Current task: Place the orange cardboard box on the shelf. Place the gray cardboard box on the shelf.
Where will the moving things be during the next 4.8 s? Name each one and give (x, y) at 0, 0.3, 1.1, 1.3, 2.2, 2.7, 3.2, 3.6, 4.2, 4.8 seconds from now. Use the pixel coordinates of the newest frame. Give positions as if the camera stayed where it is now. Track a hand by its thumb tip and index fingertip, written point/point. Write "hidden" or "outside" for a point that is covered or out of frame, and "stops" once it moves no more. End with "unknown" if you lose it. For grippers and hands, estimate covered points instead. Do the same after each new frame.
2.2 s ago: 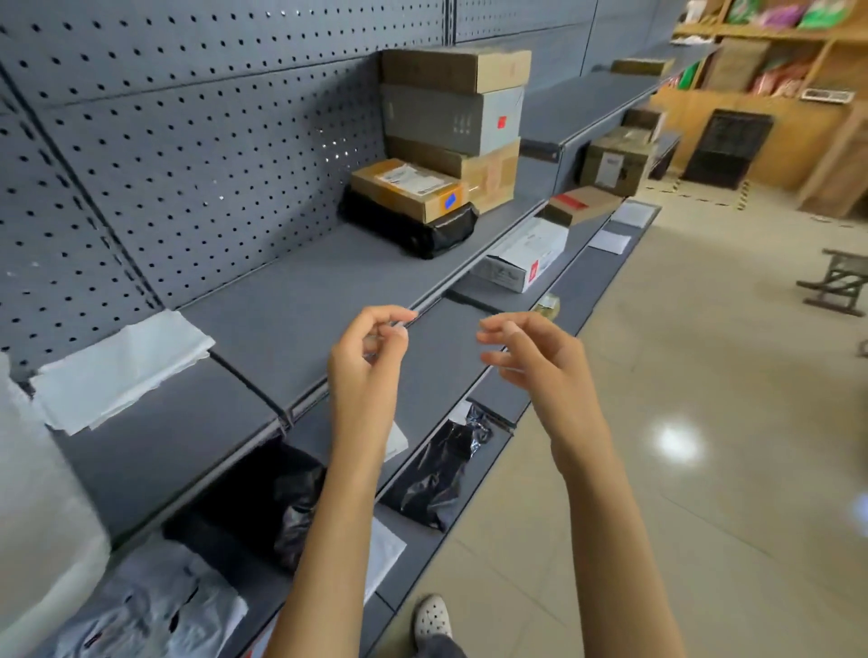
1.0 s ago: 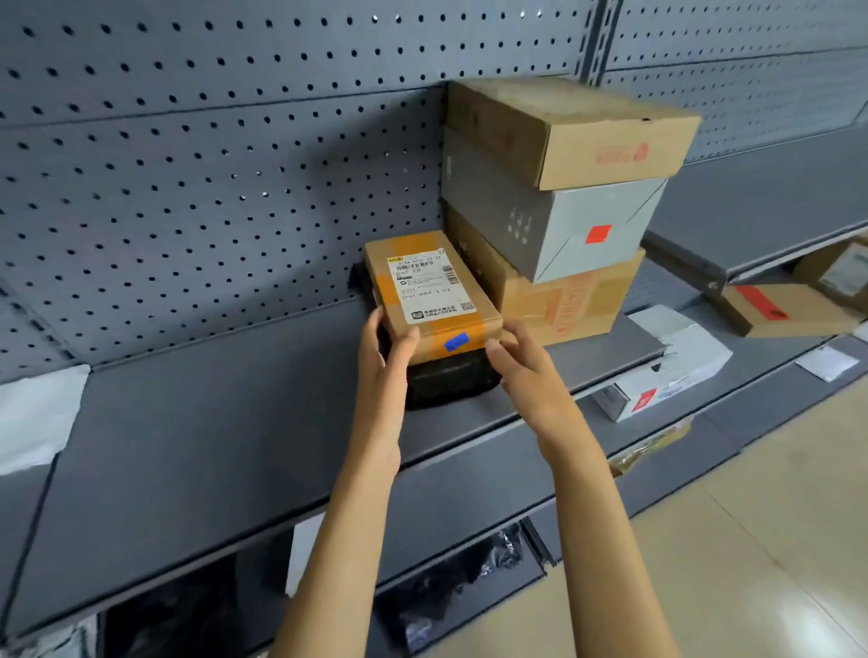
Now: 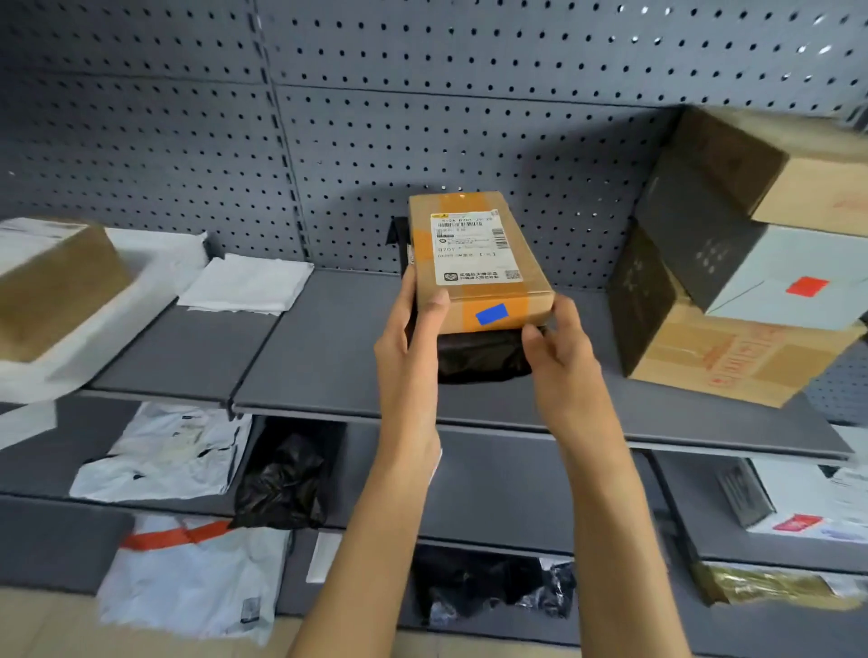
orange cardboard box with blue sticker: (476, 261) (304, 235) outside outside outside outside outside outside outside hidden
black plastic-wrapped parcel: (481, 355) (329, 344) outside outside outside outside outside outside outside hidden
left hand: (447, 286)/(431, 256) (241, 276)/(235, 239) outside outside outside outside outside outside outside outside
right hand: (530, 331)/(516, 300) (374, 313)/(358, 282) outside outside outside outside outside outside outside outside

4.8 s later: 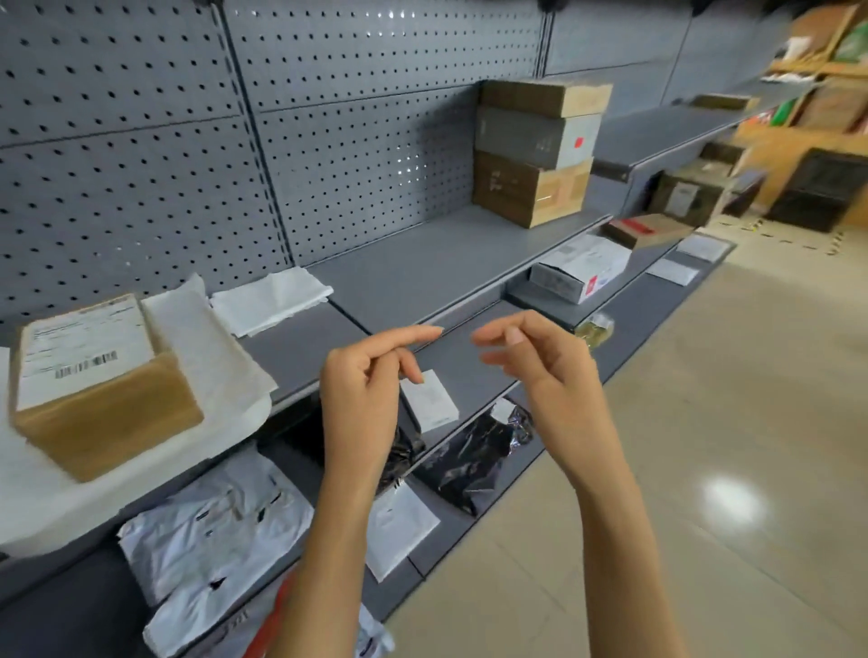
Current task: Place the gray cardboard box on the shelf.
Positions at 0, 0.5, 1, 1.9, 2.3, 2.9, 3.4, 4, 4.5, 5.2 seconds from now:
gray cardboard box with red sticker: (542, 138) (542, 138) (542, 138) (542, 138) (558, 154) (557, 152) (521, 168) (371, 274) (116, 517) outside
flat tan box with red logo: (548, 96) (548, 96) (548, 96) (548, 96) (550, 100) (546, 89) (498, 99) (294, 168) outside hidden
left hand: (387, 359)/(441, 329) (553, 287)/(601, 273) (564, 215)/(598, 201) (566, 127)/(544, 107) (570, 102)/(542, 96) (569, 101)/(550, 90) (531, 113)/(514, 98) (354, 226)/(273, 218) outside unknown
right hand: (510, 329)/(478, 342) (664, 281)/(637, 286) (665, 204)/(643, 209) (621, 128)/(622, 113) (607, 102)/(587, 100) (607, 103)/(590, 91) (564, 115)/(544, 96) (413, 190)/(375, 153) (105, 375)/(6, 315) unknown

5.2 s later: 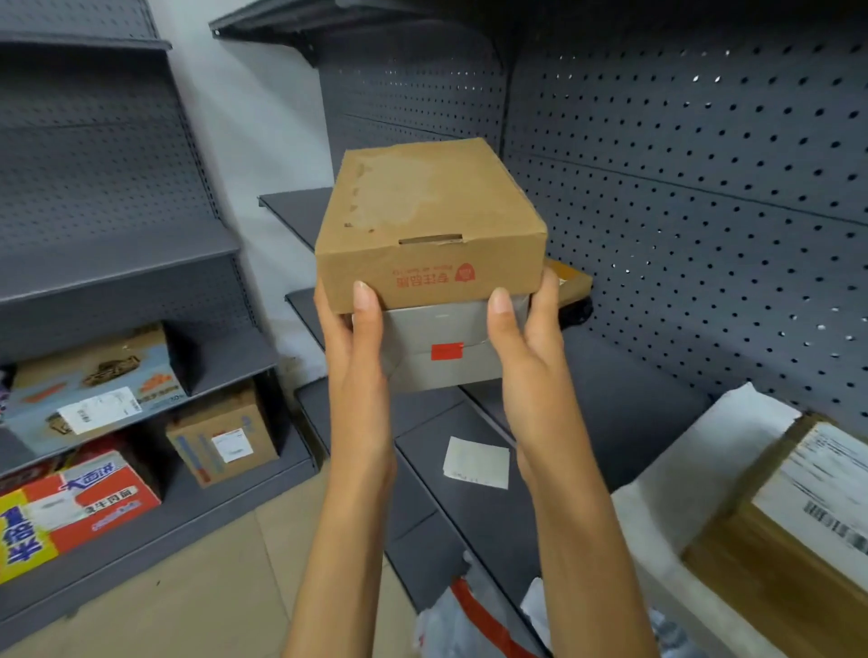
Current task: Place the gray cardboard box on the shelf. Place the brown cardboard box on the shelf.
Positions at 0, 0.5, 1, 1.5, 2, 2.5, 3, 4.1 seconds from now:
gray cardboard box with red sticker: (442, 346) (487, 266) (458, 222) (427, 234) (423, 241) (437, 230) stops
flat tan box with red logo: (429, 221) (497, 175) (481, 150) (454, 175) stops
left hand: (357, 286)/(342, 242) (430, 203)/(427, 179) (416, 148)/(436, 150) (397, 170)/(420, 173) (393, 180)/(406, 178) (384, 180)/(382, 164) (461, 199)/(468, 188) unknown
right hand: (497, 291)/(512, 238) (526, 219)/(549, 187) (483, 191)/(509, 160) (435, 200)/(466, 178) (432, 215)/(466, 197) (441, 231)/(474, 213) (547, 295)/(548, 278) unknown

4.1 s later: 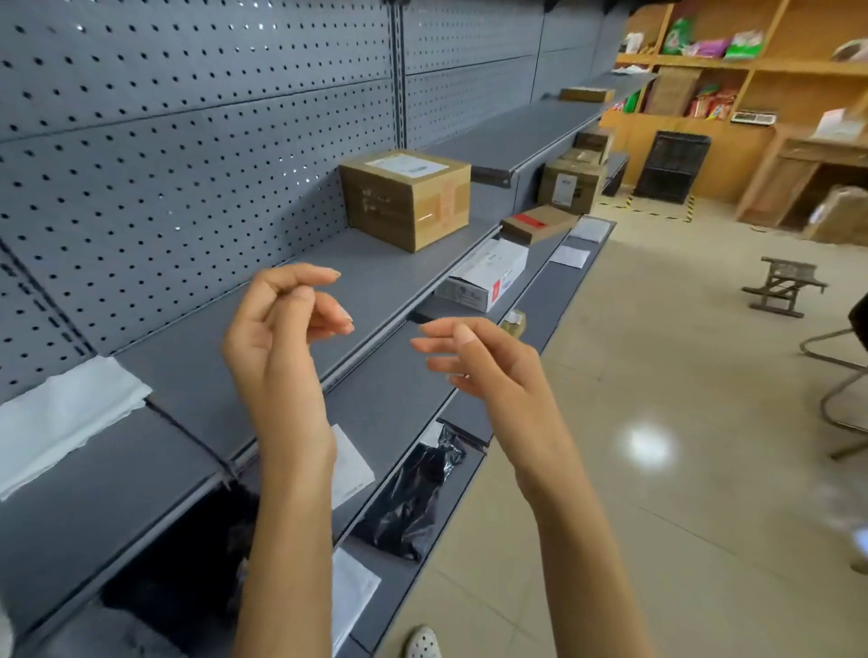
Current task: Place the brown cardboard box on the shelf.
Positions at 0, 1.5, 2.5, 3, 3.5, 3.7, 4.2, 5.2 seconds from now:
brown cardboard box with white label: (407, 198) (407, 198) (393, 198) (374, 231) (288, 441) outside hidden hidden
left hand: (302, 300)/(330, 286) (416, 156)/(430, 142) (407, 171)/(385, 164) (400, 218)/(373, 212) (394, 501)/(329, 533) outside unknown
right hand: (462, 331)/(422, 337) (489, 160)/(495, 169) (452, 175)/(440, 168) (456, 199)/(438, 185) (434, 338)/(378, 302) (355, 478)/(272, 433) unknown

